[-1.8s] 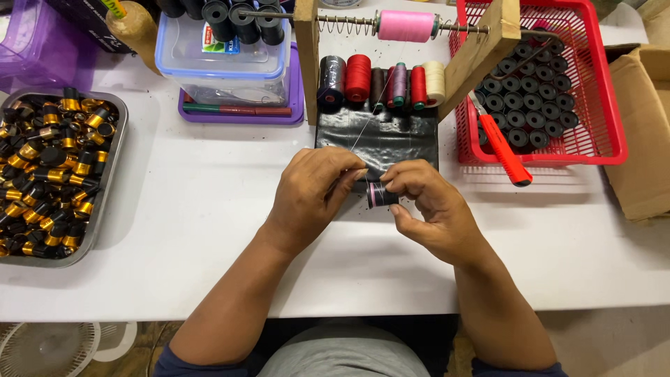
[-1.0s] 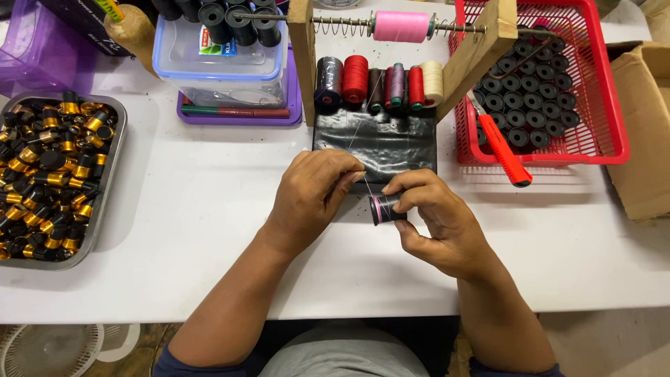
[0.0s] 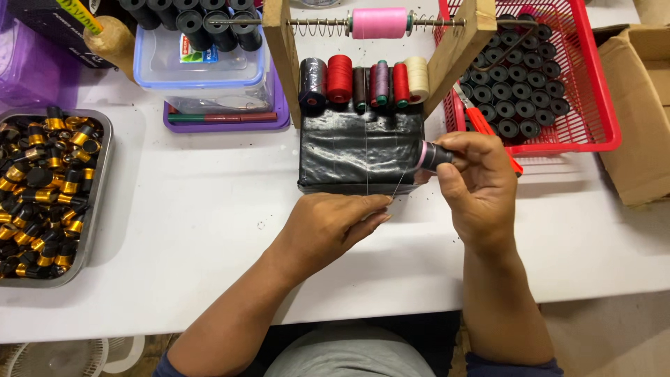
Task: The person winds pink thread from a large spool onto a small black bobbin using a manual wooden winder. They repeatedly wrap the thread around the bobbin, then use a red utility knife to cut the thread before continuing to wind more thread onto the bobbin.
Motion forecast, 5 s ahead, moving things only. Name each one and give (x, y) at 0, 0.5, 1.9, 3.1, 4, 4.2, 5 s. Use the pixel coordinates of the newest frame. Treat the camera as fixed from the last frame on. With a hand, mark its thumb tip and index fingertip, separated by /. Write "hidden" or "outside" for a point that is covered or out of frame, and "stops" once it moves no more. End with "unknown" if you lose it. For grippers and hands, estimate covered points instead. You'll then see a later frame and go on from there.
small black bobbin: (435, 157) (425, 153) (369, 193) (383, 218) (430, 167) (428, 161) (392, 168)
pink thread strand: (367, 173) (365, 173) (331, 146) (335, 141) (366, 170) (365, 170) (346, 163)
left hand: (383, 214)/(391, 201) (380, 215)/(386, 212) (339, 182)/(338, 179) (345, 173)/(347, 168) (380, 211)/(390, 192) (382, 212)/(391, 195) (367, 208)/(373, 204)
right hand: (439, 166)/(448, 144) (428, 163)/(436, 143) (374, 205)/(375, 180) (397, 233)/(393, 205) (445, 185)/(448, 157) (438, 172)/(441, 150) (404, 179)/(403, 158)

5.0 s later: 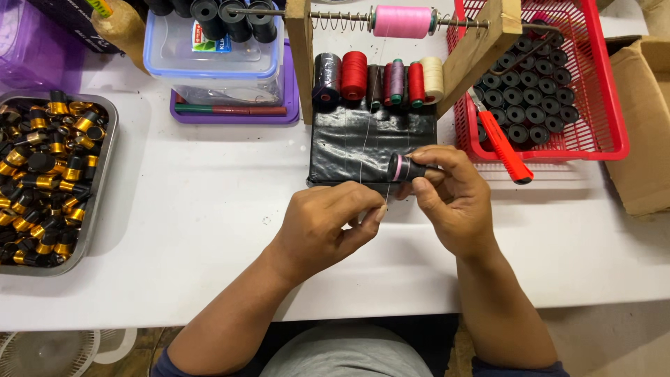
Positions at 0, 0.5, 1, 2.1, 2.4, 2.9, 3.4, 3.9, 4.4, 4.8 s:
small black bobbin: (406, 169) (388, 183) (379, 198) (382, 209) (385, 212) (388, 213) (396, 213) (420, 194) (427, 170) (409, 175)
pink thread strand: (362, 161) (350, 144) (354, 142) (352, 144) (352, 143) (351, 143) (349, 144) (369, 148) (372, 159) (364, 153)
left hand: (382, 207)/(389, 204) (369, 187)/(372, 187) (364, 180)/(368, 179) (360, 179)/(361, 177) (360, 179)/(361, 178) (362, 178)/(363, 177) (365, 179)/(366, 178) (389, 200)/(392, 172) (395, 207)/(404, 194) (388, 210)/(393, 204)
right hand: (418, 180)/(418, 159) (397, 193)/(393, 175) (387, 208)/(386, 186) (392, 219)/(387, 200) (392, 221)/(388, 202) (397, 223)/(393, 204) (408, 222)/(405, 203) (433, 210)/(435, 184) (436, 183)/(434, 160) (413, 183)/(414, 162)

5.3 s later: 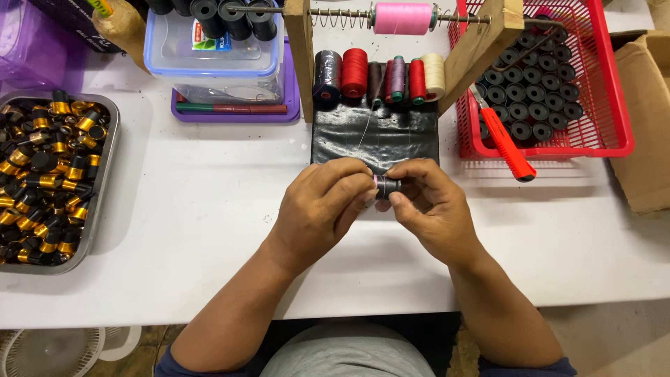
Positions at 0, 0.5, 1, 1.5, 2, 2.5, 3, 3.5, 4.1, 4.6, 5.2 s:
small black bobbin: (386, 187) (382, 196) (381, 195) (381, 199) (385, 209) (382, 215) (385, 214) stops
pink thread strand: (363, 136) (365, 137) (363, 135) (371, 134) (379, 137) stops
left hand: (372, 189)/(375, 186) (371, 180)/(374, 182) (365, 176)/(369, 179) (365, 175)/(370, 181) (373, 180)/(378, 189) (372, 182)/(375, 190) (373, 183)/(373, 193) stops
right hand: (390, 197)/(390, 178) (390, 205)/(388, 184) (390, 203)/(385, 181) (374, 208)/(374, 178) (376, 216)/(374, 191) (374, 222)/(371, 199) (378, 223)/(375, 200) (385, 221)/(383, 202) (383, 225)/(381, 205) (379, 225)/(378, 207) (386, 223)/(380, 207)

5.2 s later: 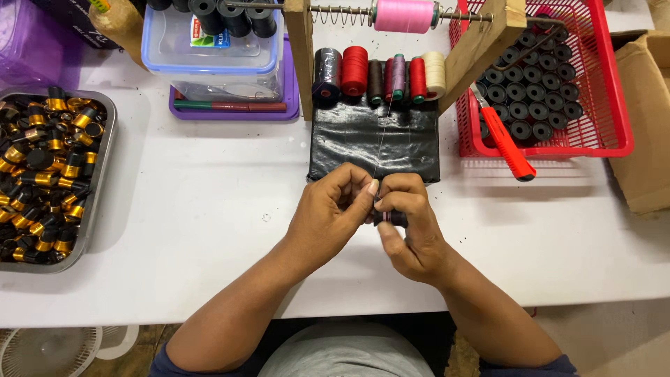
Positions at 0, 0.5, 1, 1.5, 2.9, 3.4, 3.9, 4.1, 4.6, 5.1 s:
small black bobbin: (389, 217) (391, 214) (394, 214) (405, 214) (408, 197) (407, 197) (404, 201) (405, 202) (406, 200) (382, 166)
pink thread strand: (382, 138) (384, 139) (385, 138) (386, 138) (400, 131) (399, 131) (399, 131) (399, 131) (400, 131) (385, 113)
left hand: (376, 186)/(378, 196) (377, 189)/(379, 197) (379, 189)/(381, 197) (381, 188)/(383, 196) (394, 200)/(399, 189) (394, 200)/(399, 191) (390, 196)/(395, 191) (389, 197)/(394, 193) (389, 198)/(393, 193) (369, 185)/(369, 156)
right hand: (386, 223)/(380, 206) (391, 223)/(389, 205) (397, 220)/(390, 208) (405, 223)/(403, 206) (408, 204)/(405, 190) (411, 204)/(407, 191) (395, 206)/(401, 191) (400, 209)/(404, 195) (407, 212)/(406, 190) unknown

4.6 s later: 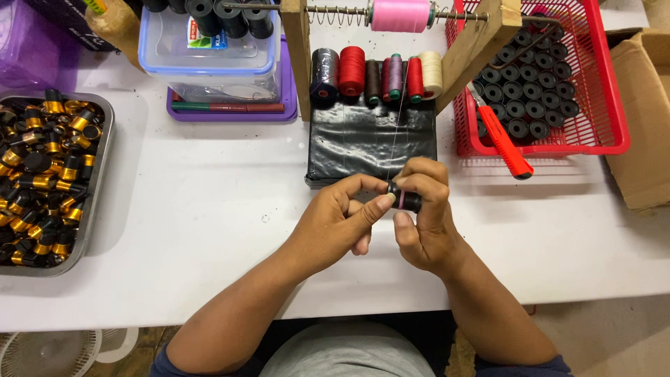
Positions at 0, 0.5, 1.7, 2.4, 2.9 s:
small black bobbin: (404, 199) (379, 166) (401, 195) (395, 181) (420, 161)
pink thread strand: (397, 131) (382, 113) (390, 127) (398, 124) (386, 144)
left hand: (387, 198)/(391, 192) (366, 185)/(367, 156) (383, 209)/(388, 173) (379, 200)/(381, 165) (388, 198)/(389, 196)

